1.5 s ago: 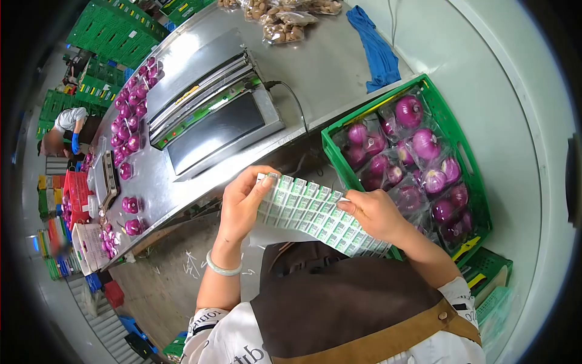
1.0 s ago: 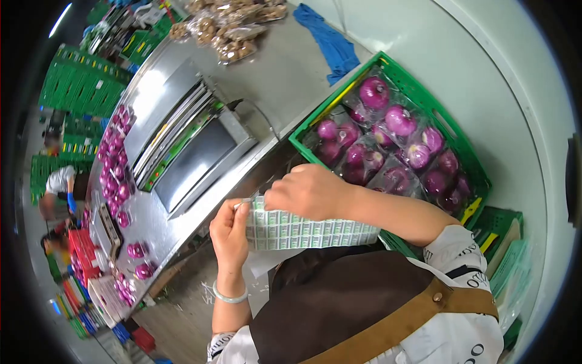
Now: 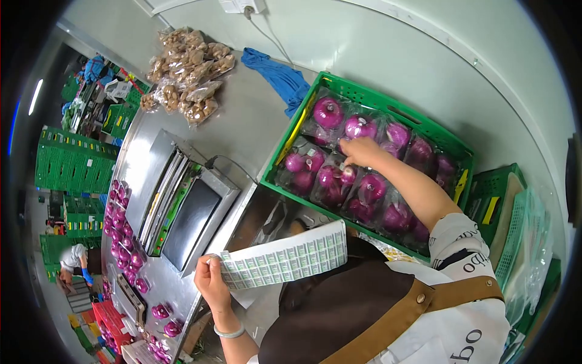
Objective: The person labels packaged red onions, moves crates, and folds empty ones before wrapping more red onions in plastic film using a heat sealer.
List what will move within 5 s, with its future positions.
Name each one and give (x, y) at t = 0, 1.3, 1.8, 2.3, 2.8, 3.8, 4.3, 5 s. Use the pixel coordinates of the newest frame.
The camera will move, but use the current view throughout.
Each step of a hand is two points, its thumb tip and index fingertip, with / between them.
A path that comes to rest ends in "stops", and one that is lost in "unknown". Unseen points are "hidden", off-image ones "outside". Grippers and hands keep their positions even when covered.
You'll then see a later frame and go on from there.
sheet of green and white labels: (284, 258) (373, 252) (357, 227) (353, 226) (335, 223) (334, 247) (317, 244) (298, 259)
left hand: (213, 258)/(219, 261) (347, 209)/(355, 216) (305, 203)/(316, 207) (299, 206)/(309, 211) (272, 214)/(282, 216) (339, 244)/(330, 237) (313, 240)/(303, 235) (293, 255)/(284, 251)
right hand: (348, 161)/(349, 149) (365, 223)/(368, 215) (433, 210)/(434, 206) (449, 160)/(449, 153) (385, 203)/(387, 185) (372, 224)/(375, 202) (384, 170)/(383, 162) (401, 129)/(402, 117)

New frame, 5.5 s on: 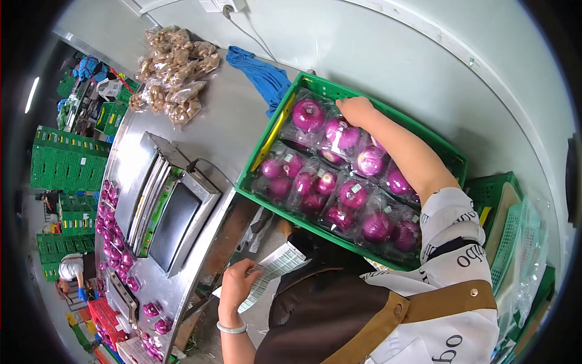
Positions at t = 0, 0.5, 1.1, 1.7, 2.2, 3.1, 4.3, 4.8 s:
sheet of green and white labels: (271, 271) (251, 261) (192, 131) (233, 129) (233, 129) hidden hidden hidden
green crate of packaged red onions: (350, 173) (350, 173) (350, 173) (350, 173) (350, 173) (357, 184) (325, 340) outside
left hand: (262, 273)/(254, 268) (238, 258)/(232, 253) (169, 122)/(171, 125) (226, 109)/(216, 94) (354, 208)/(369, 180) (314, 154)/(312, 150) (313, 312)/(319, 305) outside
right hand: (347, 111)/(342, 105) (316, 99)/(308, 94) (357, 129)/(381, 114) (424, 160)/(446, 151) (375, 225)/(393, 201) (438, 217)/(432, 219) outside outside

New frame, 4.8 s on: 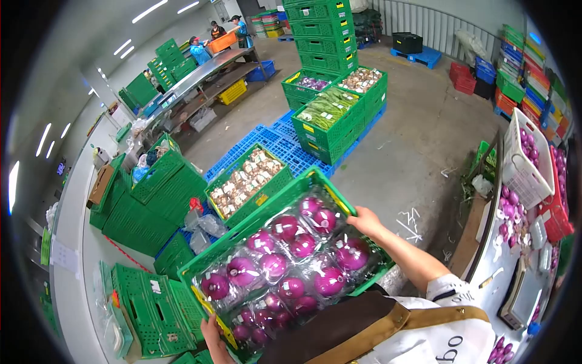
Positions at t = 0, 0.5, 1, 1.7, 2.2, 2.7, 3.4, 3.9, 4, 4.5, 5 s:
green crate of packaged red onions: (282, 268) (313, 162) (317, 111) (309, 78) (283, 76) (264, 86) (285, 106) (288, 113) stops
left hand: (213, 314)/(213, 317) (252, 177)/(251, 178) (269, 117)/(268, 119) (273, 75)/(270, 78) (256, 80)/(256, 84) (231, 88)/(229, 89) (268, 103)/(267, 105) (276, 110)/(273, 111) (277, 108)/(274, 109) (277, 108)/(273, 108) (257, 141)/(256, 140)
right hand: (348, 219)/(352, 217) (383, 148)/(385, 149) (374, 106)/(374, 106) (358, 84)/(359, 85) (319, 76)/(321, 75) (286, 90)/(288, 92) (303, 120)/(305, 121) (308, 128)/(314, 130) (310, 130)/(315, 131) (310, 129)/(316, 128) (307, 123)/(310, 127)

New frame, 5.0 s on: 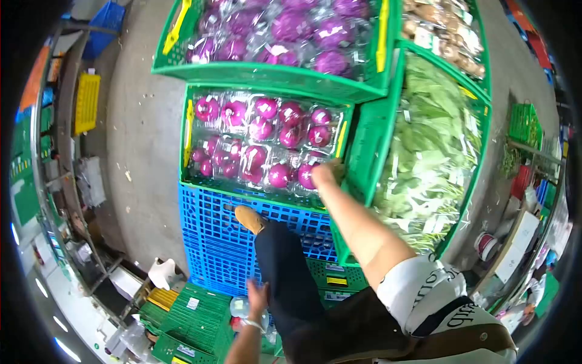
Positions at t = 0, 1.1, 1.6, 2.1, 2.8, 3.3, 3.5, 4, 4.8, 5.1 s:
left hand: (266, 285)/(253, 275) (445, 277)/(443, 272) (493, 260)/(491, 256) (499, 271)/(500, 264) (458, 322)/(459, 319) (432, 348)/(432, 347) outside outside outside (309, 355)/(307, 355)
right hand: (328, 164)/(337, 165) (453, 280)/(450, 275) (462, 318)/(460, 315) outside/(468, 359) outside unknown

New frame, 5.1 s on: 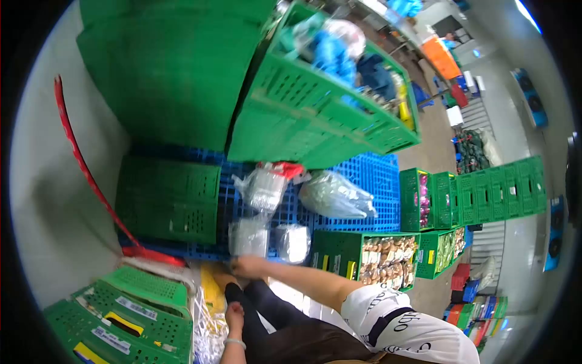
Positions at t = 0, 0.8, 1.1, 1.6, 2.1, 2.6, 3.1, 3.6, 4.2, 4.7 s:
empty green folding crate: (169, 200) (180, 211) (179, 214) (187, 206) (227, 238) outside outside hidden hidden hidden
left hand: (239, 305)/(238, 303) (208, 237)/(207, 237) (208, 235)/(206, 236) (179, 240)/(187, 233) (219, 268)/(220, 262) (297, 355)/(297, 344) outside unknown
right hand: (236, 271)/(236, 267) (212, 220)/(217, 220) (211, 221)/(214, 218) (225, 225)/(228, 214) (309, 238)/(306, 224) (399, 308)/(387, 297) outside unknown

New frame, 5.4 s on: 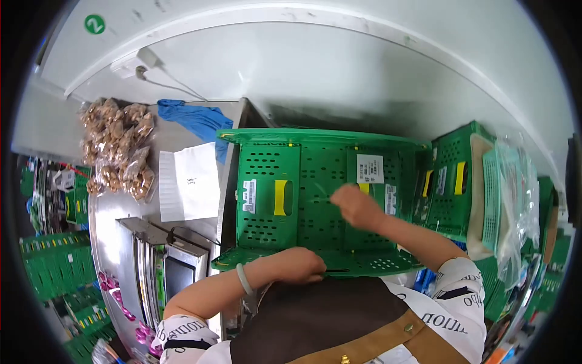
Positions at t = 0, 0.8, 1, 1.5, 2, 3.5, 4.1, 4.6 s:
empty green folding crate: (320, 200) (321, 193) (317, 182) (294, 185) (240, 184) stops
clear tray with two red onions: hidden hidden hidden outside outside (119, 292) stops
clear plastic wrapping film: hidden hidden hidden hidden hidden (147, 297) (148, 296) (99, 300)
left hand: (322, 276)/(319, 267) (231, 218)/(224, 220) (208, 214)/(200, 219) (246, 306)/(240, 303) outside (119, 298)/(131, 298) (148, 317)/(150, 321) (96, 318)/(98, 316)
right hand: (343, 211)/(334, 202) (407, 226)/(410, 224) (405, 222)/(410, 217) (313, 228)/(314, 223) (225, 346)/(222, 340) (126, 274)/(125, 267) (142, 271)/(144, 264) (81, 263)/(85, 265)

